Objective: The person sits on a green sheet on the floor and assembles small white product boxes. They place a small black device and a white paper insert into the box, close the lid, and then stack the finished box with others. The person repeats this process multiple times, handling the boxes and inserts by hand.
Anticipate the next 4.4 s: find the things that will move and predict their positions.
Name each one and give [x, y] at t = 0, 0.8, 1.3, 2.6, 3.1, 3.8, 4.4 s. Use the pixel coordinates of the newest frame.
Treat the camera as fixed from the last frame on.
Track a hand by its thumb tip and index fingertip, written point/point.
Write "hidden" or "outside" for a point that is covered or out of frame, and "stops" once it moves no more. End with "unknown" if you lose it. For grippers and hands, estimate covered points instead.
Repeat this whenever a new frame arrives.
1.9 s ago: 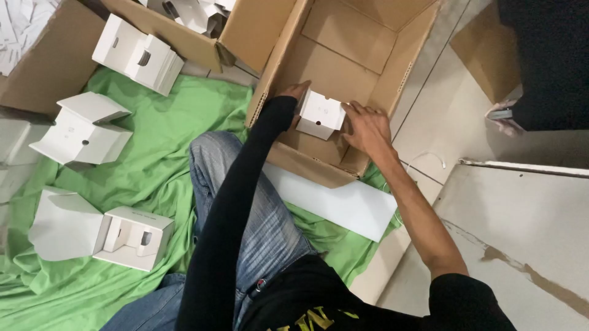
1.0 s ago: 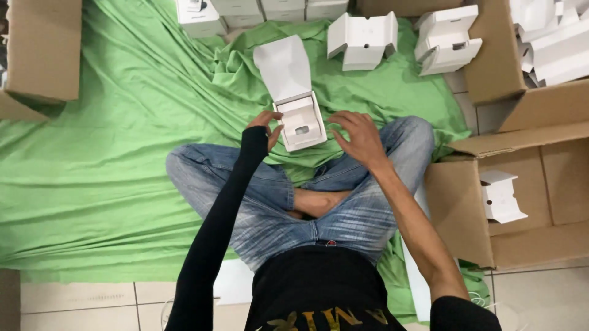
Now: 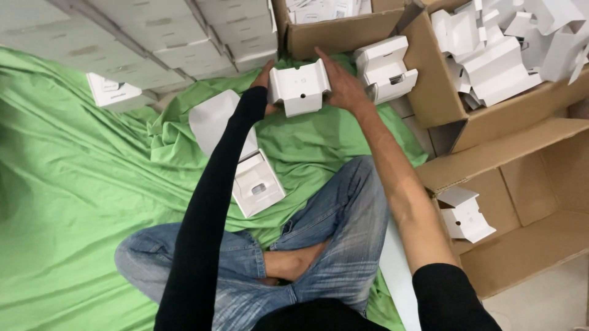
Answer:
stack of white inserts with round holes: [299, 87] [374, 148] [464, 223] outside outside outside outside
flat white board: [398, 271] [398, 271] [398, 271] [398, 271] [398, 271] [398, 271] [405, 298]
white charging cable: [483, 327] [483, 327] [483, 327] [483, 327] [483, 327] [508, 327] outside
left hand: [284, 107]/[272, 58] [345, 161]/[350, 119] [425, 222]/[454, 179] [532, 287]/[572, 259] [527, 284]/[567, 265] [524, 306]/[567, 298] [513, 315]/[554, 314]
right hand: [323, 101]/[319, 48] [397, 171]/[426, 116] [466, 251]/[531, 215] [567, 299]/outside [551, 286]/outside [507, 304]/[517, 302] outside

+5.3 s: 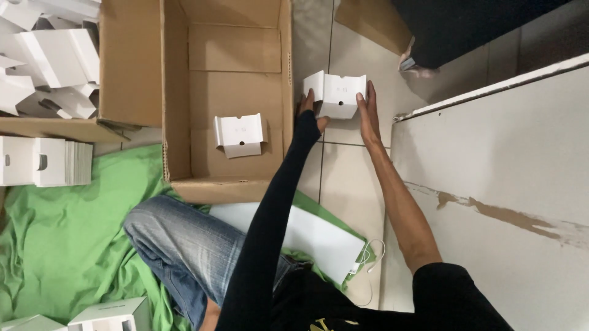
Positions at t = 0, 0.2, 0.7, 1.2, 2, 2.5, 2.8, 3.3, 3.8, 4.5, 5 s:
stack of white inserts with round holes: [337, 95] [339, 91] [342, 88] [351, 110] stops
white cardboard insert with slot: outside outside outside outside outside outside outside [52, 286] [16, 185] [52, 166] [57, 178]
stack of white slotted inserts: [46, 162] [46, 162] [46, 162] [46, 162] [46, 162] [46, 162] [46, 162] [46, 162] [46, 162] [60, 171] [64, 181]
left hand: [327, 119]/[309, 88] [324, 115]/[308, 84] [319, 118]/[309, 84] [322, 179]/[331, 147] outside outside outside outside outside [52, 182]/[58, 182] [71, 181]/[62, 178]
right hand: [357, 94]/[371, 78] [363, 95]/[374, 82] [373, 96]/[378, 86] [350, 161]/[348, 151] outside outside outside [40, 281]/[19, 273] [10, 196]/outside [40, 173]/[41, 155] [42, 191]/[44, 162]

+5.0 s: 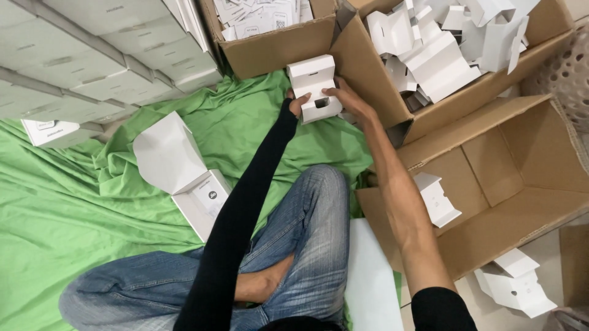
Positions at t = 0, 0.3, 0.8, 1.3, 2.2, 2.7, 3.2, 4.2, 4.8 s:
white product box: [198, 198] [198, 198] [198, 198] [198, 198] [197, 193] [192, 213] [215, 183] [190, 200] [190, 200]
white Jio leaflet: [210, 196] [210, 196] [210, 196] [210, 196] [199, 200] [192, 203] [182, 223] [218, 213] [247, 117]
left hand: [308, 94]/[303, 85] [314, 95]/[306, 85] [200, 162]/[179, 139] [212, 206]/[211, 194] [226, 199]/[224, 190] [195, 221]/[186, 197] [175, 240]/[158, 218] [217, 208]/[213, 195] [218, 131]/[226, 118]
right hand: [324, 92]/[333, 78] [331, 91]/[332, 83] [280, 124]/[286, 99] [218, 200]/[214, 196] [220, 211]/[202, 189] [203, 219]/[205, 201] [218, 211]/[214, 202] [214, 226]/[222, 193] [262, 123]/[255, 112]

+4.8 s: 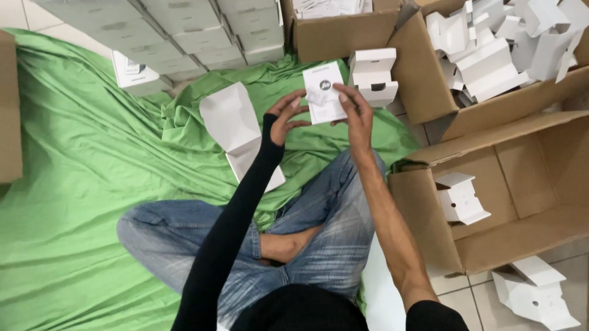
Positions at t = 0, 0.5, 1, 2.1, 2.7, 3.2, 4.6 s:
white product box: [247, 158] [247, 158] [247, 158] [250, 174] [251, 178] [243, 175] [230, 136]
white Jio leaflet: [325, 93] outside hidden hidden hidden hidden hidden
left hand: [294, 103]/[301, 93] [329, 8]/outside [285, 34]/[281, 15] [207, 159]/[221, 151] [209, 169]/[211, 154] [224, 203]/[211, 184] [202, 149]/[196, 141]
right hand: [342, 99]/[335, 89] outside [367, 28]/[377, 2] [264, 137]/[262, 142] [266, 149]/[259, 154] [272, 185]/[271, 171] [240, 143]/[246, 125]

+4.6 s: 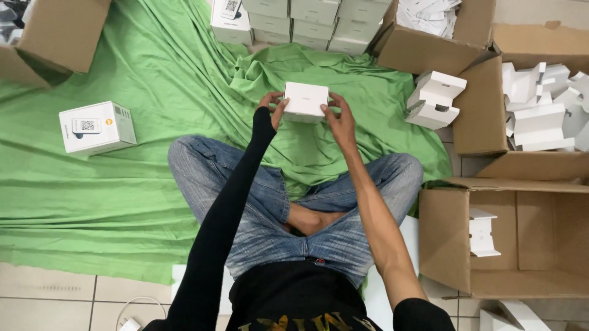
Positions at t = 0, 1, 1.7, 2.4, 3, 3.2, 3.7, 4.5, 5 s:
white product box: [306, 101] [208, 2] outside stops
white product box: [97, 128] [97, 128] [97, 128] [101, 116] [183, 59] [251, 87] [304, 127] [308, 135] [305, 123]
left hand: [287, 101]/[282, 94] [178, 19]/[181, 21] [103, 66]/[87, 51] [64, 146]/[57, 142] [130, 106]/[120, 87] [231, 109]/[224, 100] [299, 149]/[297, 148] [306, 179]/[286, 155] [301, 148]/[305, 138]
right hand: [323, 108]/[331, 95] [217, 45]/[230, 23] [167, 69]/[165, 62] [100, 128]/[110, 113] [205, 59]/[212, 34] [261, 97]/[269, 75] [324, 137]/[329, 125] [328, 150]/[332, 142] [334, 164]/[329, 158]

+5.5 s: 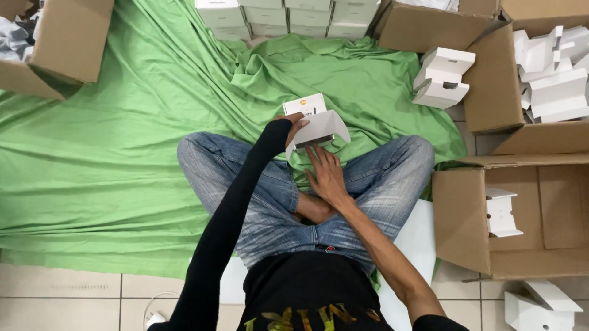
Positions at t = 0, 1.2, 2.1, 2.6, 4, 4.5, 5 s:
white cardboard insert with round hole: hidden [311, 129] [312, 135] [312, 134] [548, 224] [510, 217] [496, 215]
left hand: [305, 121]/[304, 121] [297, 141]/[291, 111] [298, 144]/[291, 115] [296, 143]/[292, 112] [522, 205]/[570, 197] [483, 197]/[533, 196] [478, 194]/[512, 196]
right hand: [307, 171]/[307, 147] [326, 140]/[332, 108] [327, 144]/[331, 117] [330, 144]/[331, 112] [538, 254]/outside [509, 241]/[557, 235] [493, 240]/[525, 229]

